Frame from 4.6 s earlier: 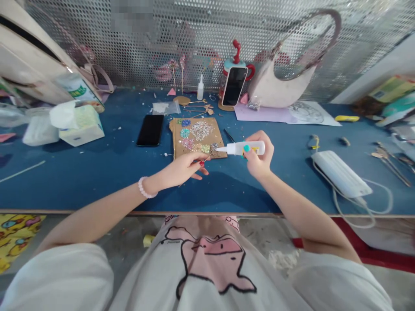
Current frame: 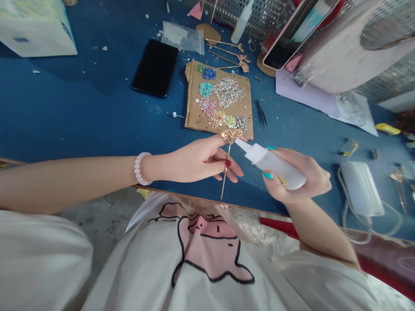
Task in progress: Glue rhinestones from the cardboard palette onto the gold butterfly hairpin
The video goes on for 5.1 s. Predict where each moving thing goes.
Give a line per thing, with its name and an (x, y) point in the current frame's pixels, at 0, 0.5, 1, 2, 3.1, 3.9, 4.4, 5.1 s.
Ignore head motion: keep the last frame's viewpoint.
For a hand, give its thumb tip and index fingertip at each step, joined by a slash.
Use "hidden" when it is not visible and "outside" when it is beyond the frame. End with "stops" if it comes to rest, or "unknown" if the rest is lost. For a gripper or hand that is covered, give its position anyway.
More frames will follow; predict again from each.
white glue bottle: (275, 165) (279, 164) (279, 164) (286, 161) (297, 159) stops
left hand: (229, 164)/(245, 144) (229, 166)/(244, 152) (227, 168)/(246, 151) (224, 170)/(246, 154) (223, 167)/(244, 152) stops
right hand: (260, 168)/(270, 148) (261, 168)/(277, 145) (262, 170)/(272, 146) (273, 164)/(275, 152) (287, 160)/(286, 149) (281, 162)/(284, 148) (281, 161)/(282, 148) (280, 164)/(282, 149)

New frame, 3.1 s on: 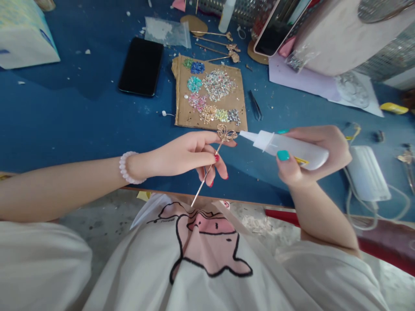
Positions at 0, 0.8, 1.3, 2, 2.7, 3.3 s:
right hand: (278, 150)/(277, 139) (272, 153)/(275, 138) (272, 152)/(273, 139) (271, 155)/(273, 140) (272, 154)/(274, 137) (274, 153)/(274, 140)

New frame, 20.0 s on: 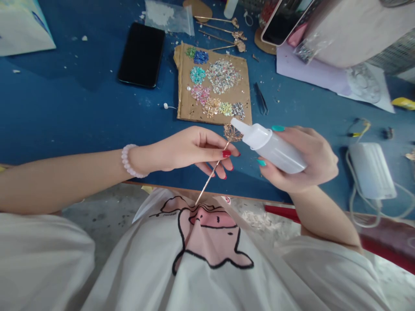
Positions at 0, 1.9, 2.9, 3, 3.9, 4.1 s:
white glue bottle: (271, 148) hidden (262, 139) (261, 140) (264, 143) (258, 146)
gold butterfly hairpin: (226, 145) (227, 152) (222, 154) (222, 154) (222, 156) (222, 158)
left hand: (231, 156)/(237, 158) (214, 158)/(217, 167) (211, 152)/(215, 157) (211, 153)/(215, 158) stops

